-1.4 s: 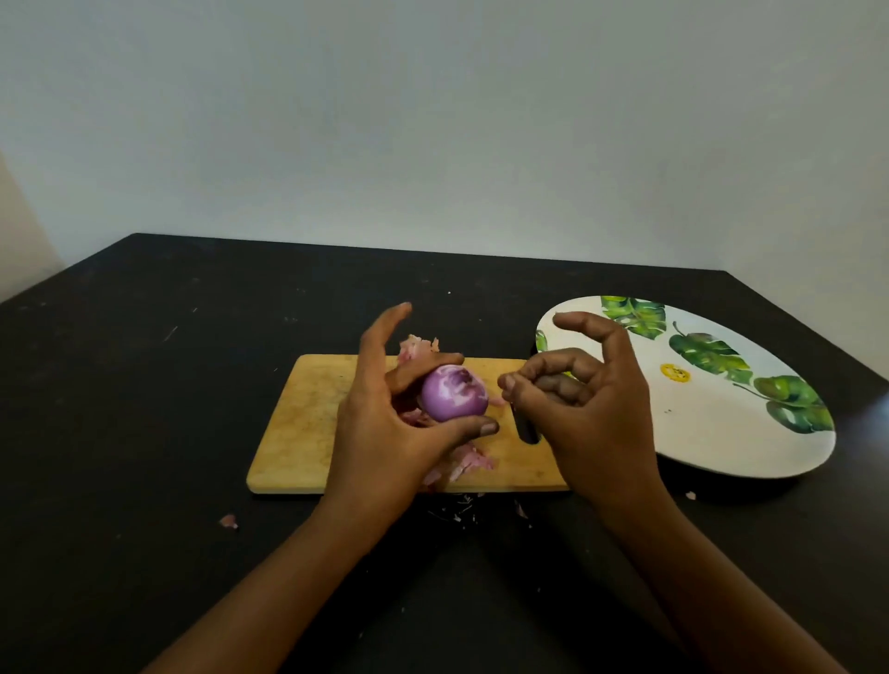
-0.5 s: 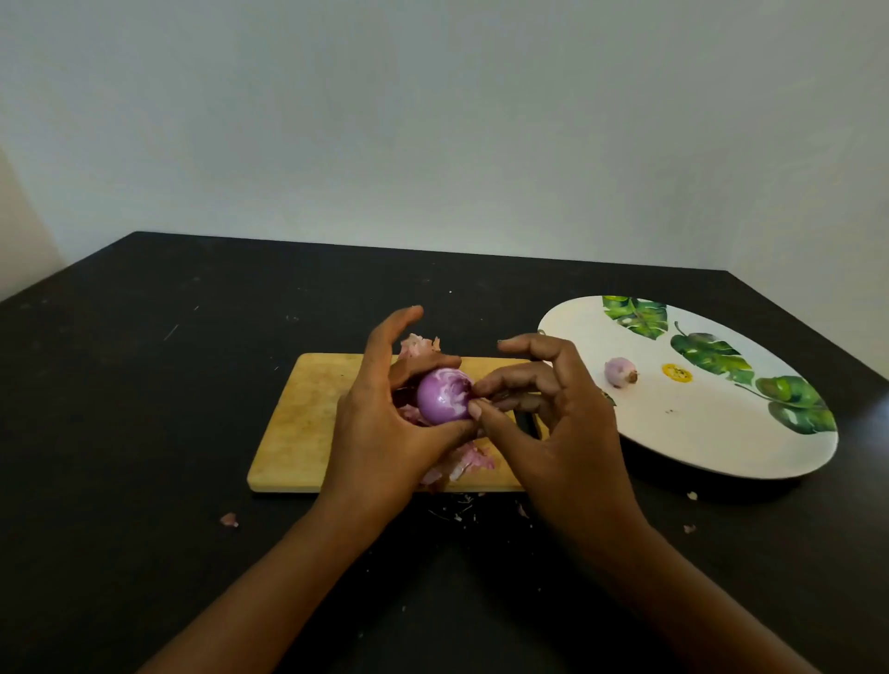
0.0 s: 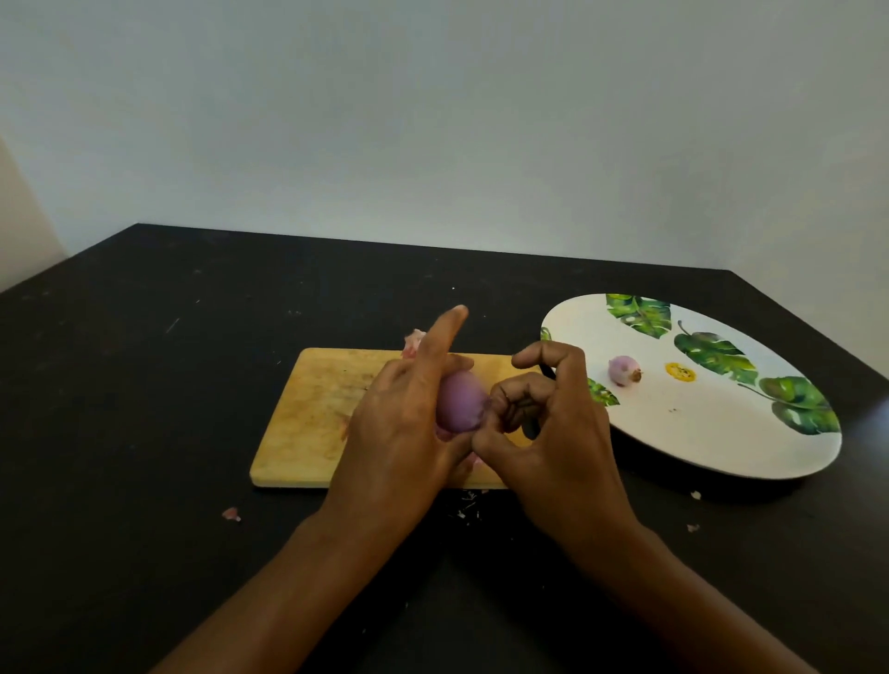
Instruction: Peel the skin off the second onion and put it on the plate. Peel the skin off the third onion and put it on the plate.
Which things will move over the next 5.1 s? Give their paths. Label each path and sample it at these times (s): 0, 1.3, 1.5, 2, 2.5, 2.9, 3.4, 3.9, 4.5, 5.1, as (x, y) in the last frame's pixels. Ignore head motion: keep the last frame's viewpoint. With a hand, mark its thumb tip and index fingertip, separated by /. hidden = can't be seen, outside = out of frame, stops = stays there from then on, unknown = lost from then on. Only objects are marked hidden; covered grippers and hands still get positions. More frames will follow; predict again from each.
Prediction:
peeled purple onion: (461, 402) (448, 406) (458, 407) (468, 394) (433, 359) (472, 390) (647, 367) (636, 380) stops
pinkish-red onion with skin: (414, 345) (414, 345) (414, 345) (414, 345) (414, 345) (414, 345) (414, 345) (414, 345) (438, 365) (469, 353)
left hand: (492, 437)/(471, 305) (491, 431)/(452, 312) (472, 451)/(468, 322) (455, 415)/(467, 323) (469, 387)/(388, 281) (484, 386)/(418, 301) (390, 326)/(357, 295) (434, 364)/(426, 309) (418, 380)/(436, 344) (393, 366)/(423, 356)
right hand: (467, 429)/(502, 368) (463, 412)/(490, 386) (465, 420)/(489, 404) (473, 407)/(495, 401) (492, 409)/(488, 367) (445, 422)/(461, 355) (613, 373)/(671, 328) (599, 364)/(654, 327) (453, 383)/(434, 323) (478, 367)/(468, 322)

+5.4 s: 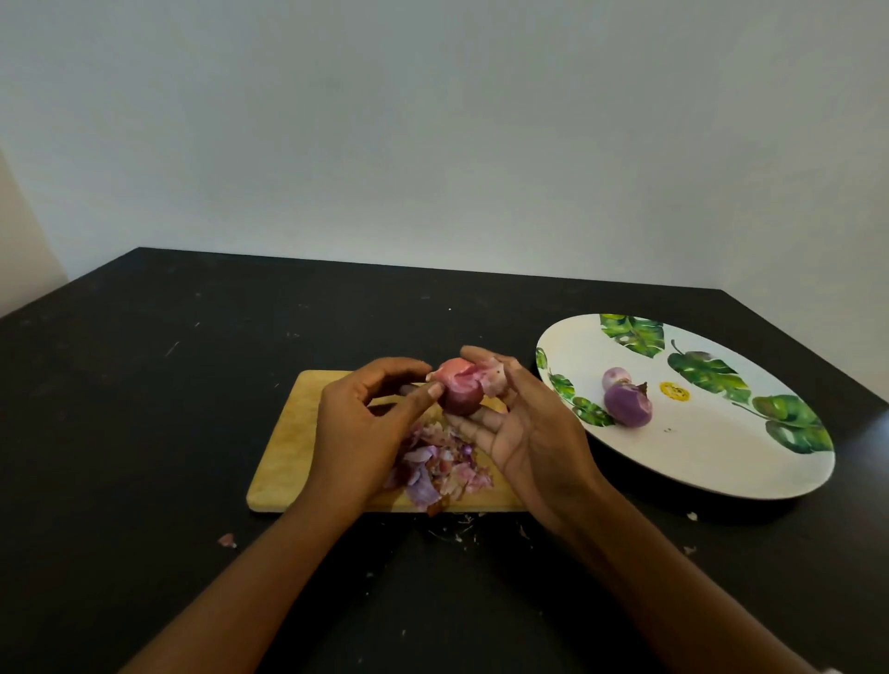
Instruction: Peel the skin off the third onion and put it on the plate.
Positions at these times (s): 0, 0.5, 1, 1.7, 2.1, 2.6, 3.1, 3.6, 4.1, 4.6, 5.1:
pinkish-red onion with skin: (460, 385) (463, 390) (487, 381) (473, 387) (453, 403) (445, 403) (448, 396) (460, 389) (460, 393) (487, 368) (451, 393)
left hand: (436, 384)/(436, 369) (430, 383)/(433, 374) (415, 370)/(410, 377) (402, 369)/(405, 361) (443, 389)/(451, 365) (426, 380)/(436, 362) (394, 359)/(405, 360) (473, 402)/(457, 357) (421, 387)/(432, 372) (400, 374)/(406, 360) (450, 388)/(447, 362)
right hand: (488, 368)/(458, 353) (440, 415)/(457, 362) (455, 392)/(496, 353) (479, 385)/(467, 365) (433, 433)/(442, 375) (436, 432)/(436, 382) (443, 428)/(446, 379) (439, 420)/(465, 365) (440, 421)/(465, 364) (497, 381)/(486, 352) (444, 425)/(450, 367)

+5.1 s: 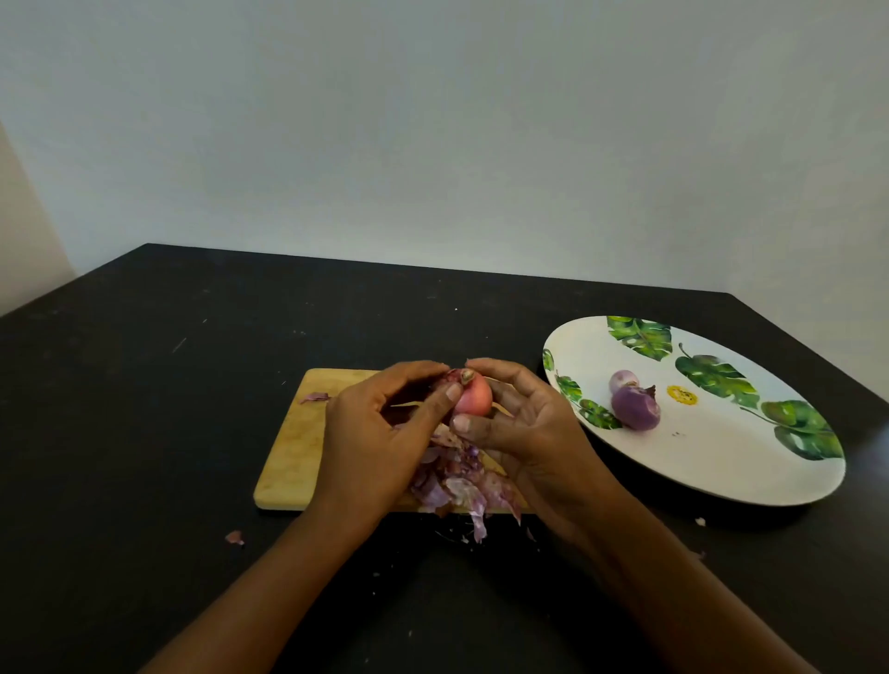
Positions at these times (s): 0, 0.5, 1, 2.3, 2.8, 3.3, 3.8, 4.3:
pinkish-red onion with skin: (468, 395) (471, 386) (477, 379) (463, 401) stops
left hand: (459, 389)/(456, 362) (430, 376)/(439, 369) (429, 383)/(432, 370) (440, 388)/(446, 368) (431, 383)/(437, 364) (418, 379)/(430, 359) (382, 367)/(396, 353) (440, 383)/(441, 361)
right hand: (452, 426)/(459, 368) (463, 408)/(466, 362) (479, 395)/(472, 357) (461, 427)/(450, 371) (464, 425)/(453, 372) (454, 417)/(448, 377) (470, 415)/(452, 374) (462, 415)/(451, 378)

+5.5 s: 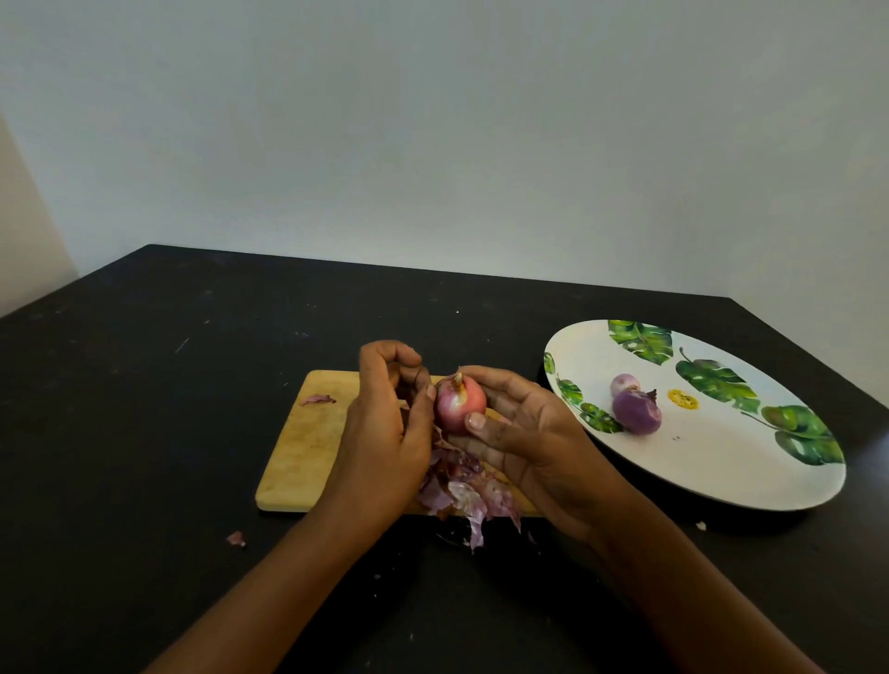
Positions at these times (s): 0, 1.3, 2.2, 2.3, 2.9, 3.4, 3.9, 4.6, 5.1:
pinkish-red onion with skin: (460, 403) (482, 385) (482, 386) (496, 377) (478, 394) (478, 400) stops
left hand: (431, 383)/(430, 361) (472, 409)/(466, 357) (455, 403)/(466, 371) (443, 397)/(452, 369) (470, 418)/(470, 361) (462, 430)/(477, 372) (461, 435)/(469, 357) (461, 437)/(475, 362) (457, 434)/(465, 371)
right hand: (461, 420)/(452, 375) (486, 395)/(472, 360) (489, 388)/(468, 366) (513, 377)/(480, 363) (478, 407)/(473, 372) (469, 421)/(472, 380) (461, 438)/(467, 386) stops

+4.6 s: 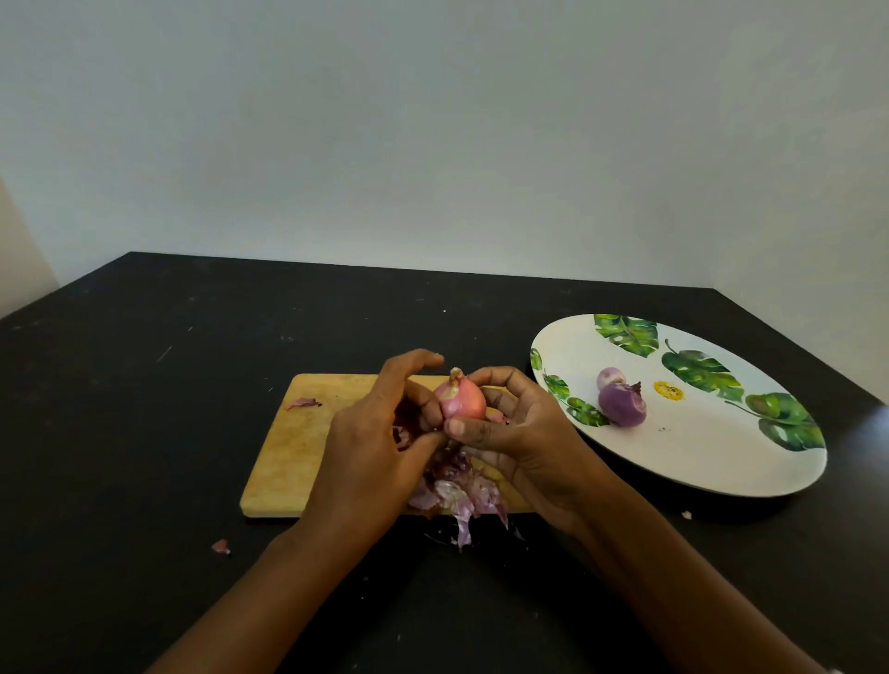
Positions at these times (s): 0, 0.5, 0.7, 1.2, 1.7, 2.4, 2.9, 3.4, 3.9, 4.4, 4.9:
pinkish-red onion with skin: (460, 400) (457, 401) (459, 399) (459, 400) (460, 402) (451, 409) (453, 406) (459, 399) (486, 382) (450, 398) (456, 401)
left hand: (446, 435)/(454, 360) (441, 433)/(445, 369) (447, 432)/(448, 362) (434, 416)/(432, 358) (439, 424)/(439, 355) (452, 439)/(442, 361) (452, 436)/(445, 375) (451, 412)/(438, 357) (453, 424)/(460, 387) (463, 423)/(450, 361) (453, 424)/(449, 376)
right hand: (446, 433)/(455, 382) (445, 434)/(456, 383) (448, 430)/(456, 378) (457, 412)/(458, 381) (456, 420)/(462, 384) (442, 427)/(453, 393) (446, 418)/(454, 389) (455, 399)/(454, 386) (502, 360)/(479, 376) (464, 383)/(440, 393) (466, 391)/(446, 392)

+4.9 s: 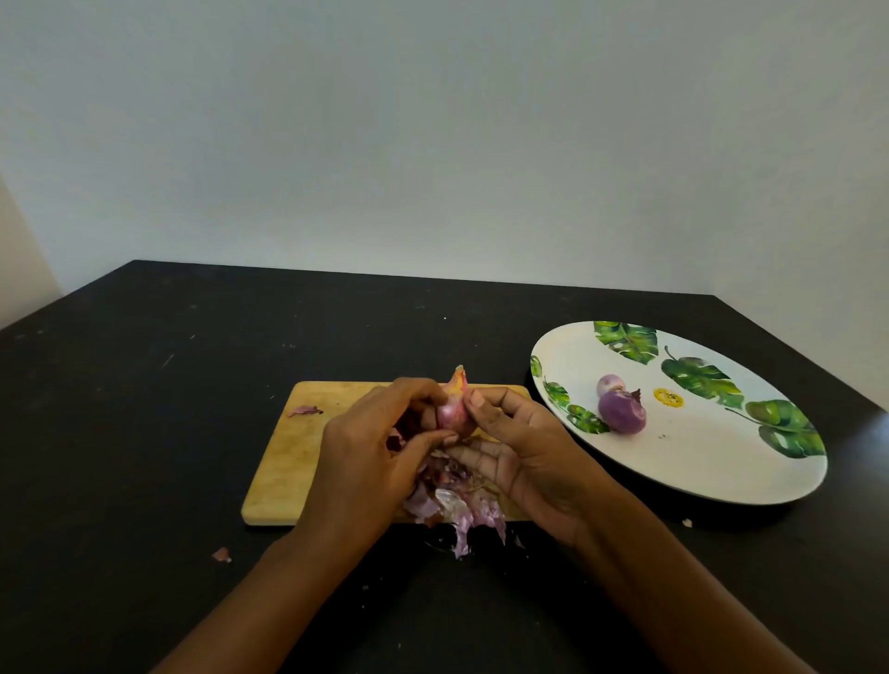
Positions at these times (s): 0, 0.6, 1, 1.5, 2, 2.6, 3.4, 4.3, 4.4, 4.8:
pinkish-red onion with skin: (456, 409) (456, 397) (452, 396) (449, 403) (455, 419) (447, 432) (465, 425) (457, 420) (466, 418) (484, 434)
left hand: (453, 432)/(449, 384) (436, 418)/(437, 392) (432, 413)/(429, 399) (451, 406)/(433, 357) (463, 409)/(448, 371) (431, 395)/(437, 404) (455, 406)/(459, 377) (371, 366)/(385, 375) (374, 372)/(376, 359) (487, 439)/(494, 385)
right hand: (466, 398)/(446, 400) (468, 390)/(435, 383) (472, 393)/(434, 386) (465, 408)/(434, 366) (468, 387)/(431, 393) (457, 400)/(421, 406) (474, 377)/(422, 405) (474, 382)/(427, 399) (482, 372)/(428, 401) (494, 360)/(449, 436)

